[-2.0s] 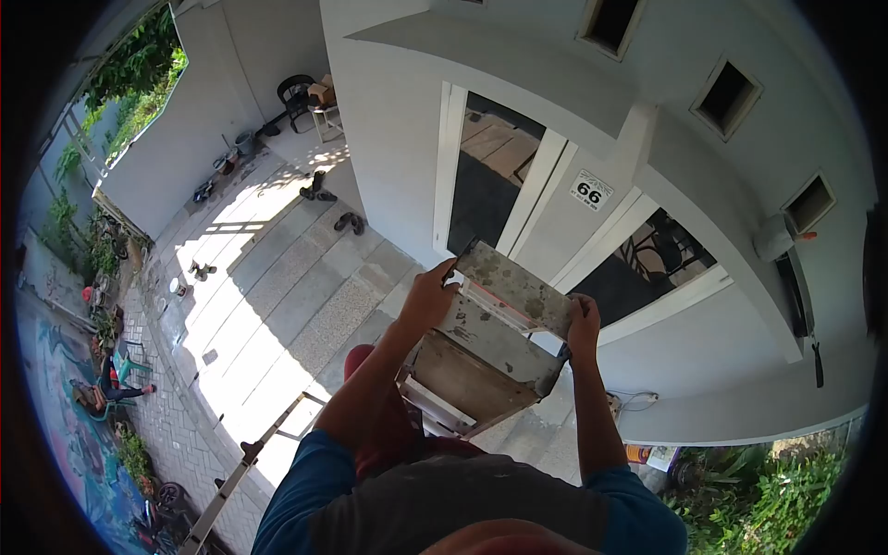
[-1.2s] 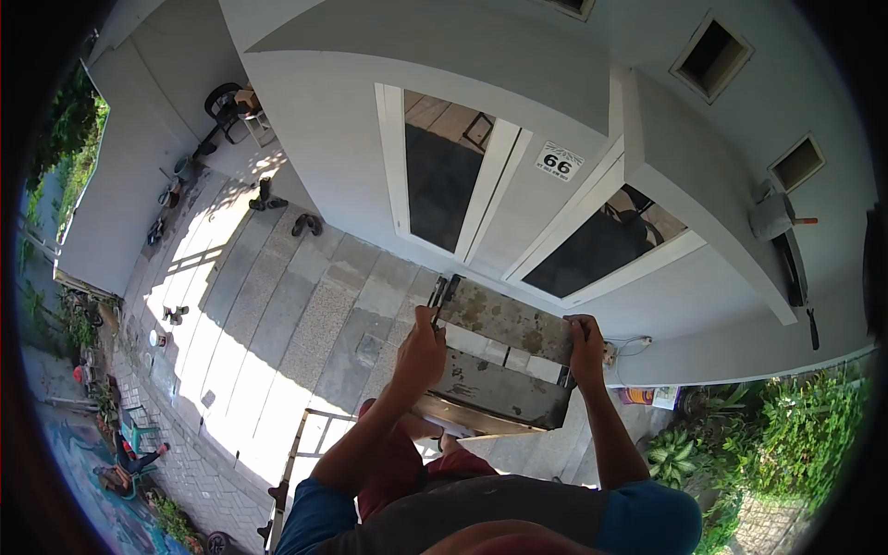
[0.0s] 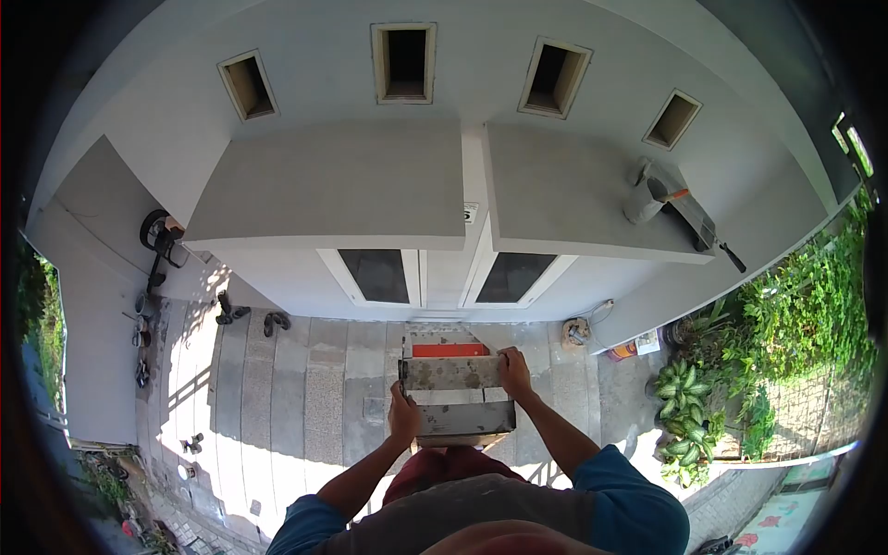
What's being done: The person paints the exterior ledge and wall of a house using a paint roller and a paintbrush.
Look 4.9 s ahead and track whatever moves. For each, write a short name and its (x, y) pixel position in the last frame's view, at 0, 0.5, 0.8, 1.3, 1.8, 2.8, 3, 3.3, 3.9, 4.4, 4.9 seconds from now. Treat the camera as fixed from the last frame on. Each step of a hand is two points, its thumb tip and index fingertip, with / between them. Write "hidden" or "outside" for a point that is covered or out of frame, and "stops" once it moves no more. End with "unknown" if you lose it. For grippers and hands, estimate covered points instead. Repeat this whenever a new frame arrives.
gray plastic paint cup: (645, 200) (645, 200) (645, 200) (645, 200) (645, 200) (645, 200) (645, 200) (645, 200) (643, 197) (550, 149) (397, 149)
left hand: (411, 398)/(400, 382) (410, 398)/(398, 380) (408, 398)/(397, 380) (408, 398)/(397, 380) (408, 397)/(398, 379) (411, 396)/(400, 382) (409, 387)/(396, 374) (431, 367)/(422, 347) (428, 365)/(422, 355) stops
right hand: (501, 356)/(500, 354) (503, 353)/(501, 352) (501, 355)/(499, 353) (502, 355)/(500, 355) (501, 355)/(499, 354) (496, 353)/(499, 349) (559, 306)/(558, 304) (648, 220)/(674, 217) (627, 202)/(653, 200) (533, 166)/(562, 148) (383, 171)/(412, 142)

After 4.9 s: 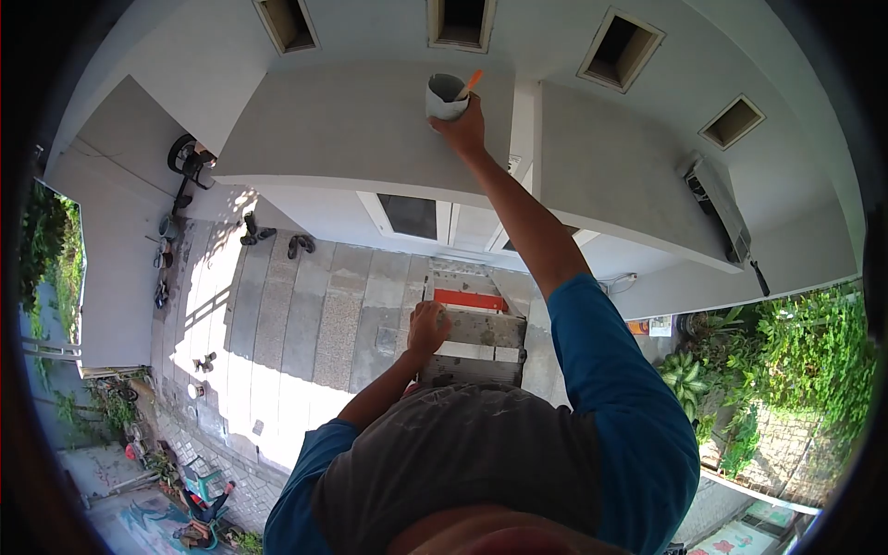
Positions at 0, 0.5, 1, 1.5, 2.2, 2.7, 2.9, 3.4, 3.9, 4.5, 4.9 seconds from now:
right hand: (428, 120)/(463, 93) (446, 135)/(490, 105) (685, 235)/(691, 230) (740, 251)/(738, 260) (738, 255)/(733, 259) (727, 263)/(726, 265) (722, 263)/(723, 265) (706, 251)/(710, 254) (699, 236)/(701, 240) (707, 239)/(702, 239) (706, 290)/(718, 289)

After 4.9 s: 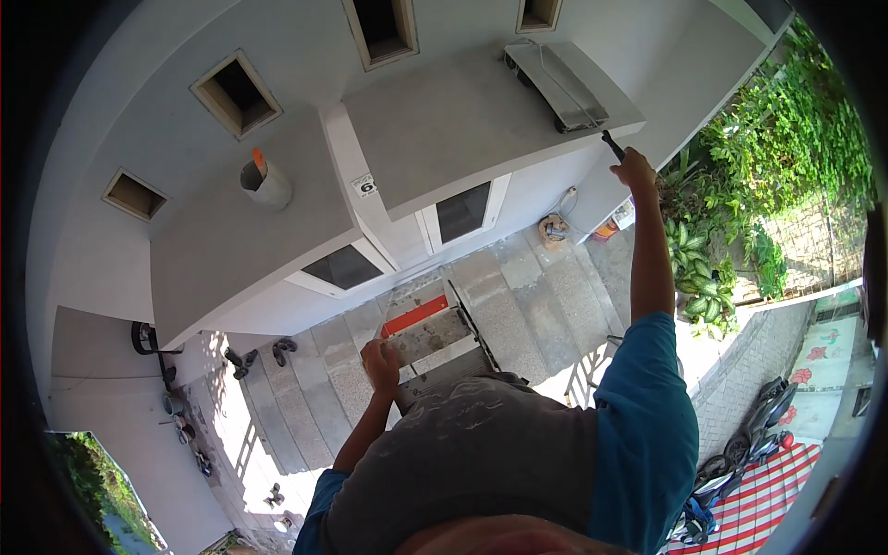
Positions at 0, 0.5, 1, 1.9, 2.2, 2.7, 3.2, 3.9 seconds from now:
gray paint tray: (555, 86) (555, 86) (555, 86) (553, 89) (542, 88) (506, 98) (446, 111) (425, 122)
long black-handled paint roller: (586, 110) (587, 104) (608, 133) (649, 199) (640, 188) (614, 177) (615, 197) (576, 120)
left hand: (390, 347)/(385, 342) (390, 346)/(380, 336) (486, 183)/(486, 168) (546, 101)/(544, 109) (518, 98)/(518, 100) (480, 113)/(481, 115) (423, 135)/(425, 133) (402, 146)/(398, 143)
right hand: (612, 167)/(624, 157) (612, 163)/(621, 164) (598, 214)/(601, 221) (611, 309)/(612, 315) (603, 302)/(603, 305) (590, 288)/(591, 290) (623, 270)/(629, 252) (595, 143)/(588, 127)

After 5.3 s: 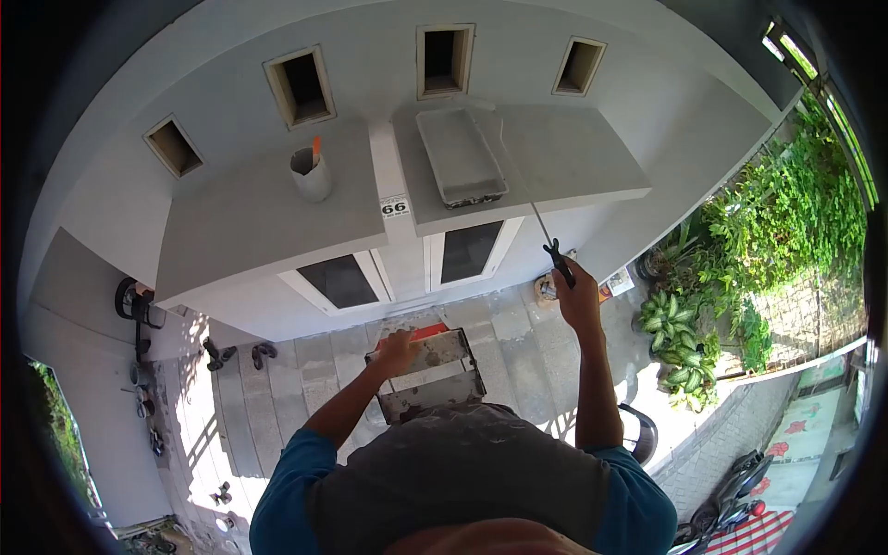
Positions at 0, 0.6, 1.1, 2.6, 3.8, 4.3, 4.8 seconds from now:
long black-handled paint roller: (527, 196) (475, 173) (467, 175) (514, 197) (507, 215) (492, 183) (476, 172)
right hand: (554, 273)/(559, 260) (500, 234)/(507, 220) (489, 244)/(503, 226) (528, 299)/(534, 289) (534, 298)/(536, 305) (501, 251)/(498, 261) (477, 235)/(475, 244)

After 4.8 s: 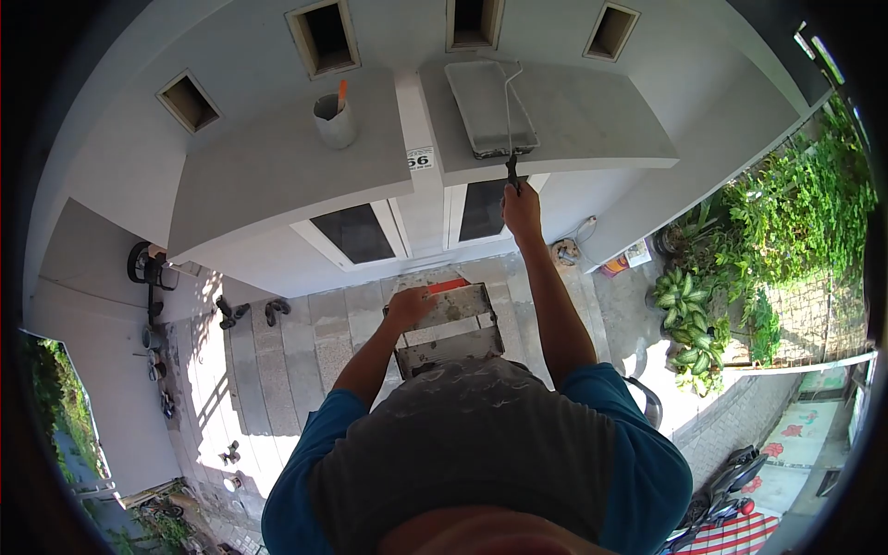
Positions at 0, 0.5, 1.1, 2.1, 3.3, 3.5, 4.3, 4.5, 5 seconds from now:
orange-handled paintbrush: (341, 97) (341, 97) (341, 97) (332, 92) (476, 54) (473, 62) (486, 79) (491, 91) (527, 89)
left hand: (436, 299)/(428, 294) (437, 300)/(428, 295) (434, 297)/(424, 287) (422, 289)/(416, 279) (418, 291)/(415, 287) stops
right hand: (507, 186)/(504, 195) (502, 185)/(504, 176) (458, 137)/(462, 118) (323, 101)/(338, 98) (468, 37)/(476, 43) (462, 43)/(471, 52) (482, 79)/(484, 73) (486, 91)/(488, 85) (546, 79)/(542, 82)

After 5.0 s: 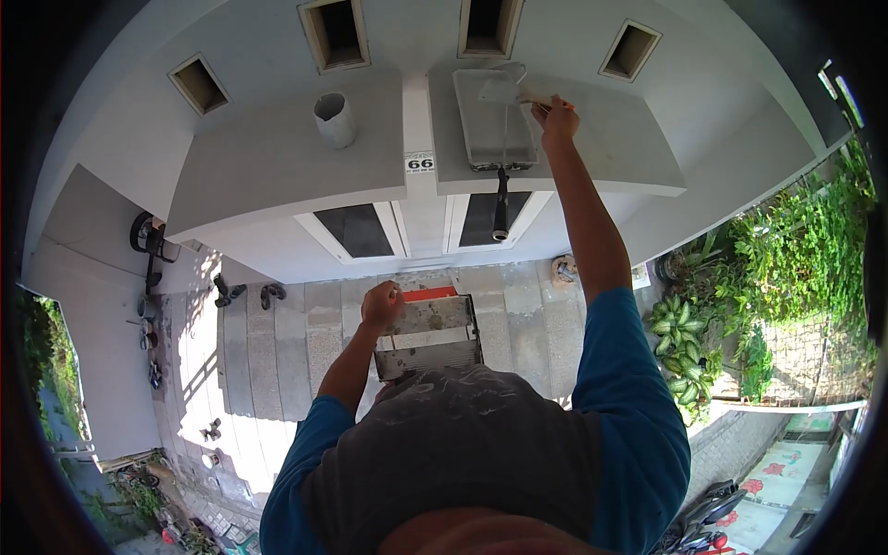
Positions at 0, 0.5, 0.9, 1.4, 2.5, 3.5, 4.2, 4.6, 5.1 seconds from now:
orange-handled paintbrush: (534, 103) (493, 104) (549, 110) (731, 104) (792, 100) (789, 82) (777, 68) outside (807, 102)
left hand: (400, 294)/(397, 292) (400, 293)/(396, 291) (398, 292)/(398, 293) (403, 294)/(401, 292) (408, 296)/(402, 296) (415, 272)/(415, 267) (375, 194)/(373, 177) (374, 198)/(366, 173) (372, 200)/(365, 177)
right hand: (554, 94)/(550, 96) (492, 100)/(494, 96) (562, 103)/(556, 106) (749, 138)/(742, 133) (799, 109)/(796, 107) (795, 83)/(796, 87) (791, 79)/(789, 81) outside (812, 109)/(812, 110)

